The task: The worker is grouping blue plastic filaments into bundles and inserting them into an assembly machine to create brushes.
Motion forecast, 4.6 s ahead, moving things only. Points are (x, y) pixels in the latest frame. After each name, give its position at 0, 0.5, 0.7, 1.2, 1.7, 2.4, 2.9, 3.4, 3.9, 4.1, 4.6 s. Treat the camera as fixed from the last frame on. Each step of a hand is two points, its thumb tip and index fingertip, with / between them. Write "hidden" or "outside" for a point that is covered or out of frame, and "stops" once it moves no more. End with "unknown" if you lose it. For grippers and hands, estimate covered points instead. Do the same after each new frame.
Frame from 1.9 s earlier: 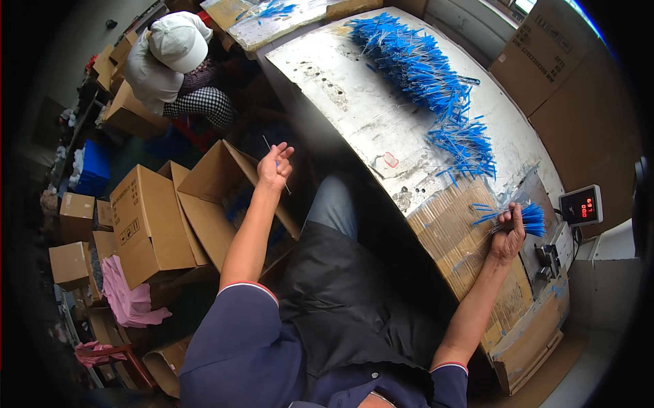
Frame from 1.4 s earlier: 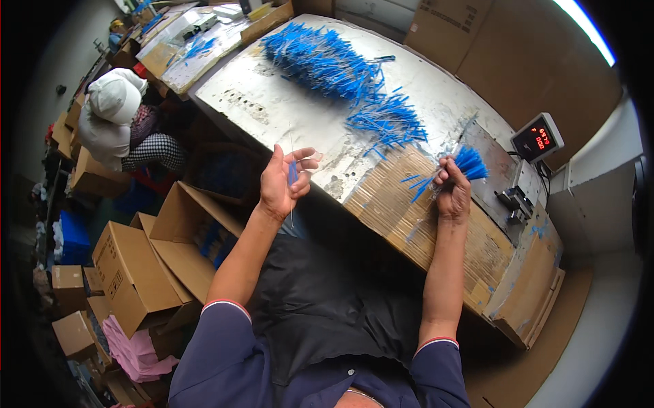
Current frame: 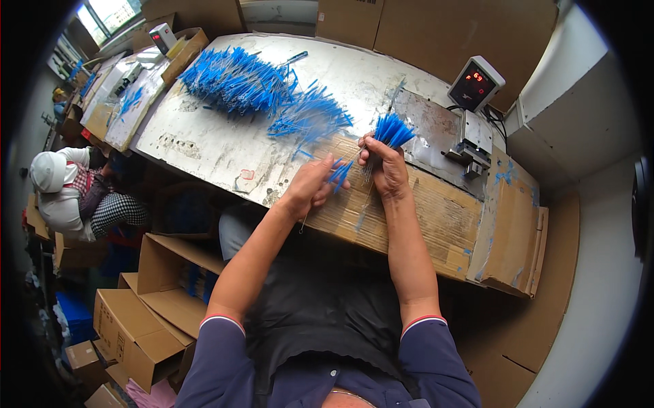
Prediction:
bundle of blue filaments: (388, 138) (387, 139) (384, 138) (390, 136) (342, 160) (369, 143) (372, 143) (404, 139) (389, 133) (391, 134) (384, 136)
left hand: (326, 152)/(345, 166) (339, 161)/(351, 171) (341, 165)/(346, 171) (335, 159)/(341, 170) (323, 158)/(321, 158) (302, 106)/(315, 105) (345, 106)/(370, 116) (298, 101)/(297, 92) (298, 156)/(295, 141) (294, 156)/(292, 142) (280, 155)/(284, 152)
right hand: (369, 138)/(368, 136) (364, 141)/(366, 137) (361, 141)/(363, 138) (371, 138)/(373, 133) (343, 163)/(333, 150) (345, 152)/(345, 143) (348, 153)/(351, 138) (373, 135)/(378, 130) (370, 134)/(370, 133) (372, 134)/(372, 133) (365, 137)/(365, 138)

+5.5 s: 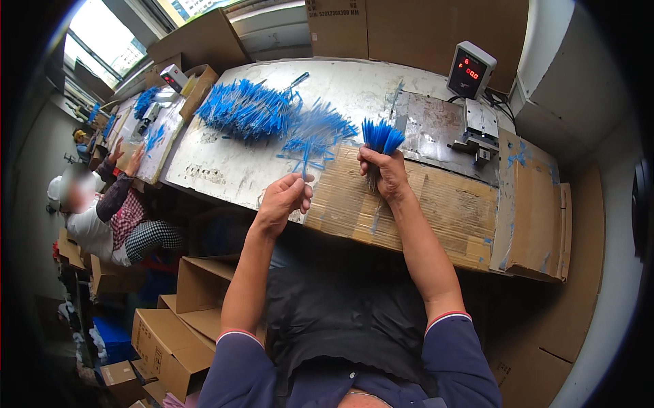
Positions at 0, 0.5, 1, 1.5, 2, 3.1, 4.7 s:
bundle of blue filaments: (380, 143) (371, 146) (396, 140) (382, 141) (380, 142) (354, 159) (388, 141)
single blue-tipped filament: (305, 169) (347, 160) (354, 174) (350, 152) (359, 147) hidden hidden
left hand: (302, 179)/(311, 180) (340, 171)/(349, 172) (345, 187)/(351, 188) (347, 159)/(350, 160) (355, 160)/(358, 163) (336, 162)/(336, 164) (345, 167)/(348, 168)
right hand: (362, 149)/(363, 148) (355, 153)/(354, 154) (372, 144)/(375, 140) (362, 151)/(363, 144) (361, 149)/(365, 147) (356, 154)/(352, 143) (371, 144)/(371, 143)

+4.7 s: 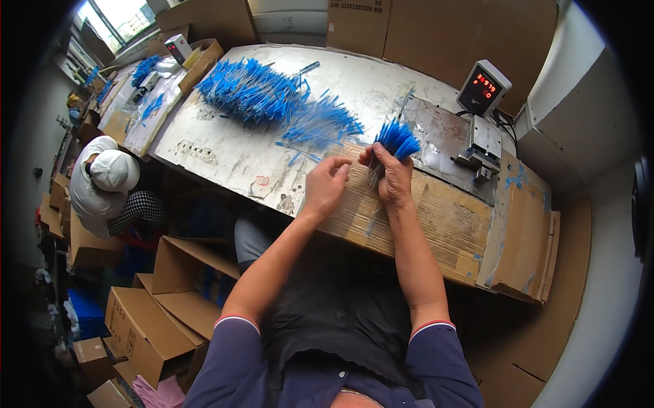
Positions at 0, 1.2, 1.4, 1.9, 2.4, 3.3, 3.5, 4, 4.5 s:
left hand: (346, 165)/(348, 166) (298, 133)/(296, 130) (339, 142)/(338, 139) (308, 152)/(306, 149) (309, 165)/(306, 160) (303, 143)/(303, 130) (302, 141)/(305, 132) (300, 137)/(303, 131) (280, 114)/(287, 116)
right hand: (376, 145)/(376, 144) (367, 147)/(369, 140) (361, 150)/(363, 142) (364, 150)/(364, 145) (363, 152)/(366, 147) (365, 148)/(366, 145) stops

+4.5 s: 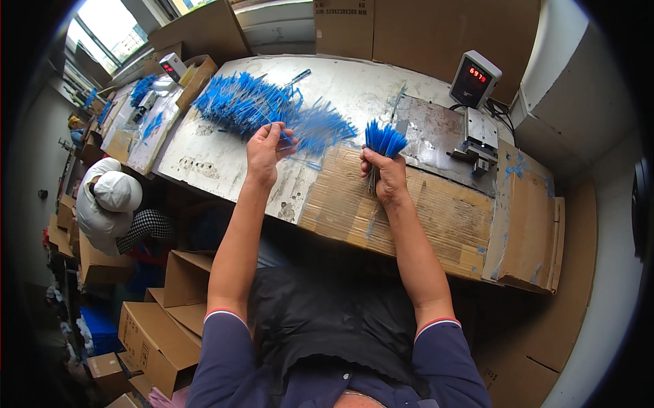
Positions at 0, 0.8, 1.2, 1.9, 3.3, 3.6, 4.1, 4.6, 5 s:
bundle of blue filaments: (383, 145) (363, 154) (357, 166) (375, 147) (394, 147) (404, 147) (392, 145) (401, 145) (417, 151)
single blue-tipped filament: (283, 138) (325, 174) hidden hidden hidden hidden hidden hidden hidden
single blue-tipped filament: hidden hidden hidden hidden (346, 179) (310, 182) (256, 187) (207, 218) hidden
left hand: (276, 124)/(283, 125) (322, 162)/(326, 168) (333, 175)/(331, 180) (292, 159)/(293, 152) (338, 173)/(347, 176) (335, 178)/(337, 175) (254, 201)/(256, 194) (213, 224)/(215, 222) (239, 258)/(236, 256)
right hand: (365, 150)/(365, 147) (351, 161)/(351, 150) (343, 167)/(341, 152) (354, 157)/(354, 151) (375, 145)/(374, 142) (384, 144)/(387, 141) (371, 150)/(375, 138) (382, 147)/(384, 139) (396, 143)/(395, 136)

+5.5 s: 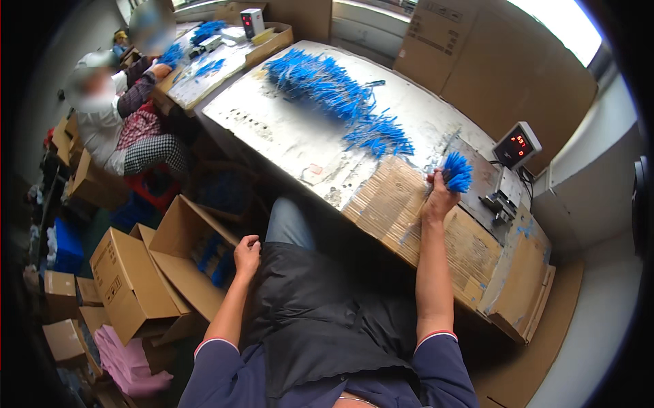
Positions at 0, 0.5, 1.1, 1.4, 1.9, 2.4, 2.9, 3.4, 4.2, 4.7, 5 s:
bundle of blue filaments: (455, 174) (453, 173) (453, 172) (453, 173) (449, 171) (447, 170) (449, 169) (451, 170) (445, 169) (442, 169) (465, 181)
small bunch of blue filaments: hidden hidden hidden hidden hidden (379, 113) (360, 88) (391, 114) (404, 160) (414, 181) (413, 175)
left hand: (258, 243)/(257, 238) (330, 189)/(330, 183) (384, 137)/(387, 129) (391, 142)/(391, 130) (387, 132)/(386, 124) (383, 116)/(381, 111) (368, 90)/(367, 88) (398, 116)/(398, 116) (405, 137)/(404, 139) (423, 157)/(422, 159) (414, 151)/(414, 155)
right hand: (439, 170)/(442, 168) (440, 173)/(439, 170) (439, 171)/(437, 168) (439, 171)/(435, 169) (437, 170)/(432, 168) (435, 169)/(431, 167) (435, 169)/(432, 168) (437, 166)/(438, 164) (430, 168)/(433, 166) (424, 170)/(428, 167) (452, 170)/(451, 170)

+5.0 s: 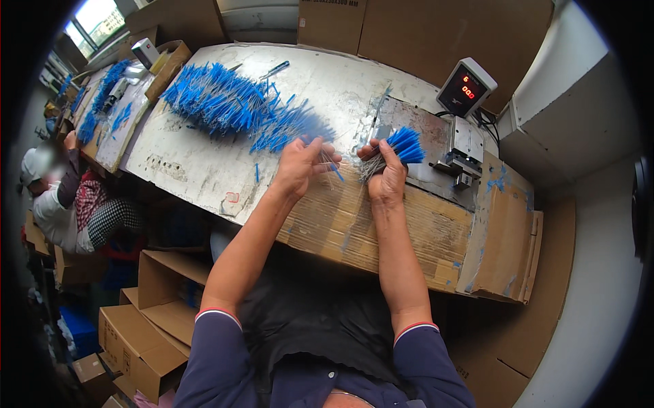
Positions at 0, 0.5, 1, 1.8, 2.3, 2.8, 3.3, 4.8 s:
bundle of blue filaments: (399, 150) (367, 146) (381, 147) (366, 148) (374, 148) (381, 149) (407, 151) (374, 147)
small bunch of blue filaments: (331, 165) (336, 164) (336, 170) (338, 174) (339, 175) (318, 142) hidden hidden
left hand: (323, 138)/(326, 142) (340, 156)/(337, 142) (341, 159)/(341, 153) (338, 158)/(340, 135) (344, 154)/(346, 155) (304, 136)/(302, 136) (301, 167)/(294, 163) (325, 146)/(311, 133)
right hand: (378, 142)/(378, 142) (344, 152)/(348, 146) (361, 145)/(360, 145) (341, 153)/(348, 145) (351, 152)/(353, 149) (361, 145)/(359, 145) (380, 140)/(386, 138) (352, 151)/(355, 148)

